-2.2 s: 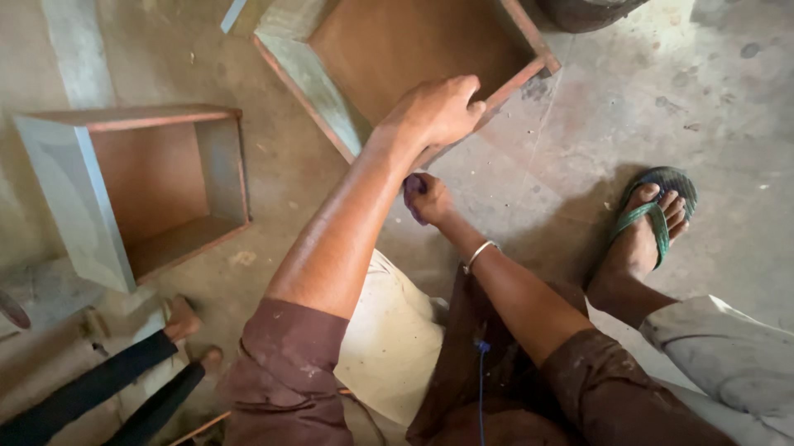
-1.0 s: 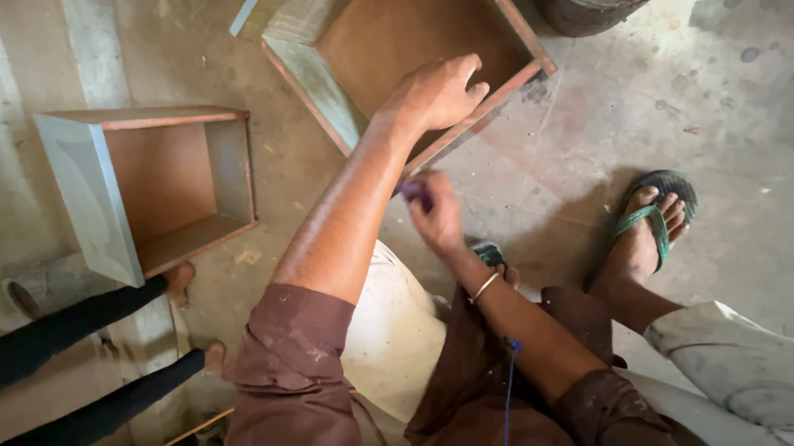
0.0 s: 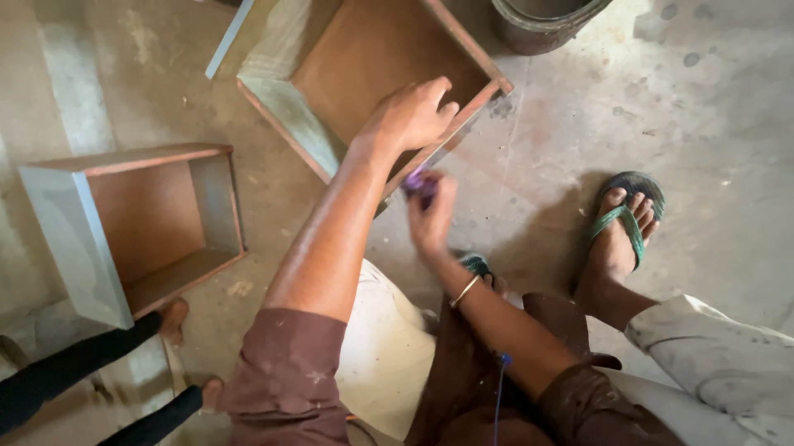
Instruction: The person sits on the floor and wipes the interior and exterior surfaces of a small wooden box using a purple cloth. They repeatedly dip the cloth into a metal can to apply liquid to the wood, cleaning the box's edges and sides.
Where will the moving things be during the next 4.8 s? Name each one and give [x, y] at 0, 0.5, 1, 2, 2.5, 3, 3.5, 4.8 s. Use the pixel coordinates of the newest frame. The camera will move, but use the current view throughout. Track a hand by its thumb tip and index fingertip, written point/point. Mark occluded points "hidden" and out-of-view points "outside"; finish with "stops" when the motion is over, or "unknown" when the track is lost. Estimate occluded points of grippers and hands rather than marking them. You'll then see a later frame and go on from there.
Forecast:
purple cloth: [418, 186] [403, 200] [410, 194] [378, 236] [399, 218] [457, 192] outside outside
left hand: [453, 106]/[444, 85] [451, 102]/[441, 80] [452, 110]/[441, 90] [452, 108]/[442, 85] [448, 107]/[439, 82] [476, 80]/[470, 70] [456, 63]/[464, 40] [445, 104]/[430, 91]
right hand: [420, 191]/[429, 172] [406, 195]/[416, 179] [416, 181]/[428, 167] [384, 225]/[379, 220] [403, 209]/[395, 202] [459, 204]/[453, 178] outside outside

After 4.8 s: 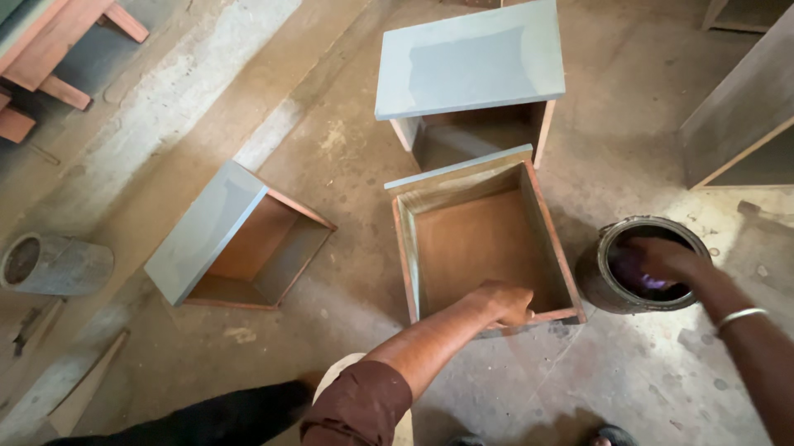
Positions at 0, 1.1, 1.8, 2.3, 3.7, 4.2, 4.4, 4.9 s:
purple cloth: [636, 268] [691, 303] [683, 339] [733, 353] [412, 344] [407, 317] [420, 379] [413, 340]
left hand: [531, 317]/[521, 306] [569, 343]/[559, 334] [559, 373]/[549, 362] [451, 361]/[450, 351] [376, 338]/[377, 339] stops
right hand: [636, 266]/[631, 252] [673, 305]/[678, 298] [683, 344]/[686, 337] [727, 339]/[707, 330] [421, 354]/[414, 347] [415, 335]/[406, 330] [425, 368]/[414, 362] [425, 348]/[413, 339]

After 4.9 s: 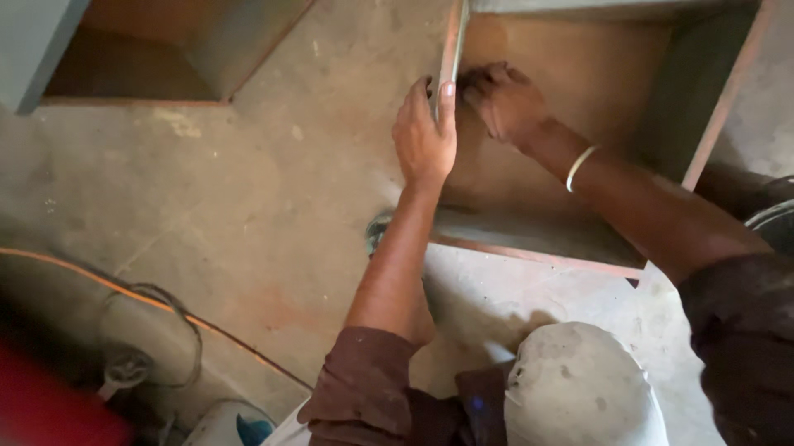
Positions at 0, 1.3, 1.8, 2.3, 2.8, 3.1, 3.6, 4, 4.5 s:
purple cloth: [473, 84] [485, 24] [540, 53] [542, 47] [519, 49] [635, 51] [621, 67] [511, 32] [495, 20]
left hand: [450, 87]/[427, 78] [453, 91]/[437, 85] [454, 91]/[438, 89] [455, 87]/[438, 85] [470, 94]/[435, 69] [513, 130]/[498, 73] [503, 121]/[485, 71] [474, 111]/[454, 59] [479, 110]/[460, 56]
right hand: [488, 105]/[472, 82] [492, 42]/[492, 17] [551, 57]/[558, 47] [545, 38]/[553, 35] [532, 54]/[540, 48] [637, 34]/[653, 28] [624, 67]/[637, 52] [511, 31]/[505, 28] [530, 24]/[519, 23]

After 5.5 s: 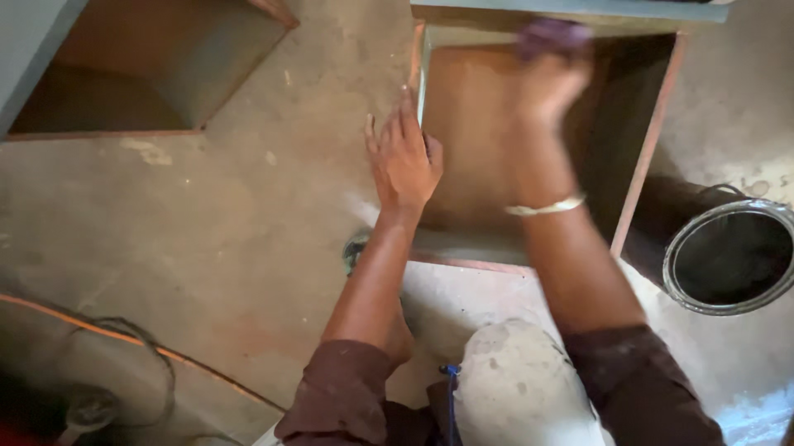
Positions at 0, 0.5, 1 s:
purple cloth: [552, 40] [766, 199] [713, 229]
left hand: [423, 135]/[400, 88] [455, 145]/[450, 89] [449, 141]/[444, 84]
right hand: [554, 27]/[546, 22] [792, 205]/[775, 166] [718, 226]/[718, 210]

